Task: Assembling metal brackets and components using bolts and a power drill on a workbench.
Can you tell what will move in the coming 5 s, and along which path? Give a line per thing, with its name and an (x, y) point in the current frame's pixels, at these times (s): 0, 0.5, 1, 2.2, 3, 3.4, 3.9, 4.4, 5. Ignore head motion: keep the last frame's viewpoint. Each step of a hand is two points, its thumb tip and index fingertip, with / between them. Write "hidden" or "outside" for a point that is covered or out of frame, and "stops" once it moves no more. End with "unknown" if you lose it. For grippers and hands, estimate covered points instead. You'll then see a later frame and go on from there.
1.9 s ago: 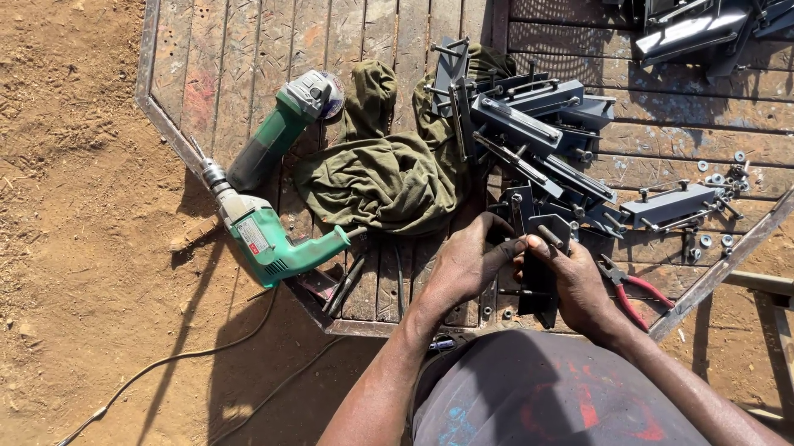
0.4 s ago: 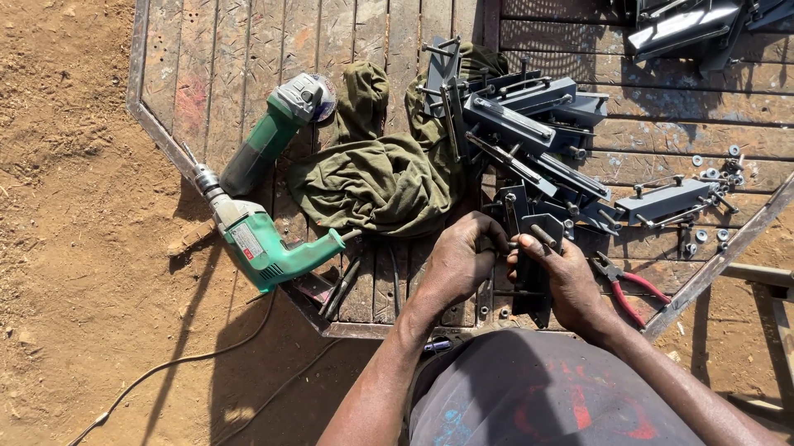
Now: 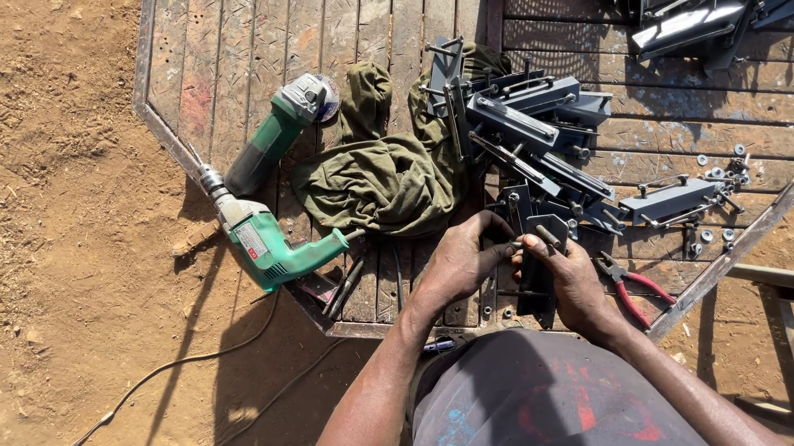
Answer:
dark gray metal bracket with bolts: (541, 263) (541, 263) (540, 262) (545, 266) (578, 286) (587, 295) (586, 292) (575, 295) (577, 286)
left hand: (512, 251)/(512, 235) (510, 253)/(518, 238) (510, 249)/(516, 244) (471, 252)/(480, 229) (537, 302)/(525, 290) (540, 298)/(529, 291) (535, 301)/(522, 295) (527, 315)/(518, 301) (532, 302)/(515, 302)
right hand: (523, 237)/(519, 239) (520, 237)/(521, 242) (518, 234)/(521, 242) (527, 233)/(526, 240) (571, 242)/(569, 254) (582, 251)/(578, 260) (581, 246)/(572, 256) (570, 252)/(557, 253) (569, 247)/(557, 245)

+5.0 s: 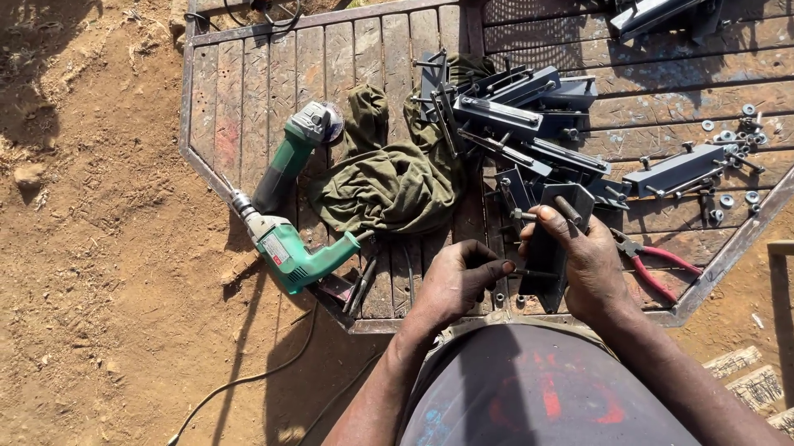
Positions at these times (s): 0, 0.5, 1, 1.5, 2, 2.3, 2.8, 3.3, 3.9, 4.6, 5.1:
dark gray metal bracket with bolts: (553, 245) (556, 241) (550, 230) (545, 229) (548, 230) (546, 230) (545, 231) stops
left hand: (512, 265)/(500, 269) (516, 251)/(499, 270) (503, 256)/(501, 248) (500, 257)/(497, 242) (499, 255)/(502, 235) (496, 257)/(504, 234) (496, 250)/(496, 224) (494, 251)/(493, 233) (492, 254)/(492, 246) (489, 262)/(494, 245) (492, 262)/(501, 249)
right hand: (537, 208)/(531, 211) (539, 205)/(534, 207) (536, 193)/(530, 197) (531, 192)/(526, 195) (535, 191)/(530, 195) (533, 191)/(528, 195) stops

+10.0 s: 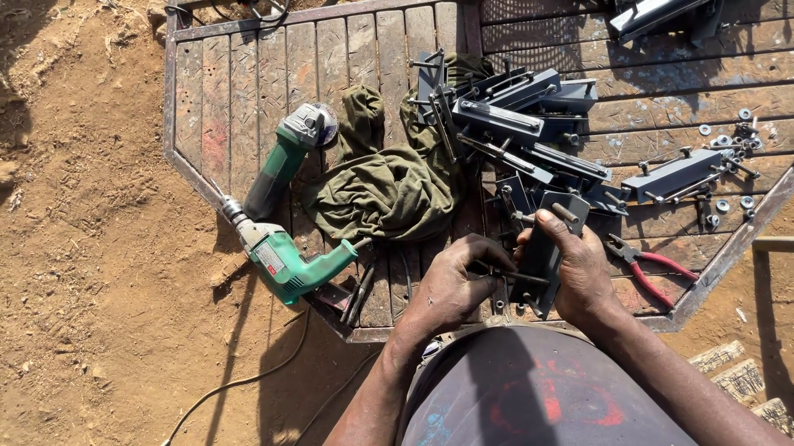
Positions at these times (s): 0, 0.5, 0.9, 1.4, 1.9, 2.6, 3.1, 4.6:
dark gray metal bracket with bolts: (546, 253) (547, 254) (543, 255) (543, 254) (542, 254) (624, 278) (605, 287) (644, 328)
left hand: (502, 282)/(511, 265) (502, 281)/(504, 267) (501, 270)/(507, 267) (496, 276)/(507, 274) (504, 276)/(517, 275) (484, 277)/(492, 266) (512, 309)/(521, 309) (606, 275)/(601, 262)
right hand: (538, 211)/(533, 217) (538, 213)/(530, 219) (528, 214)/(522, 219) (528, 212)/(522, 217) (526, 214)/(522, 219) (625, 239)/(629, 238) (590, 254)/(598, 262) (630, 298)/(633, 257)

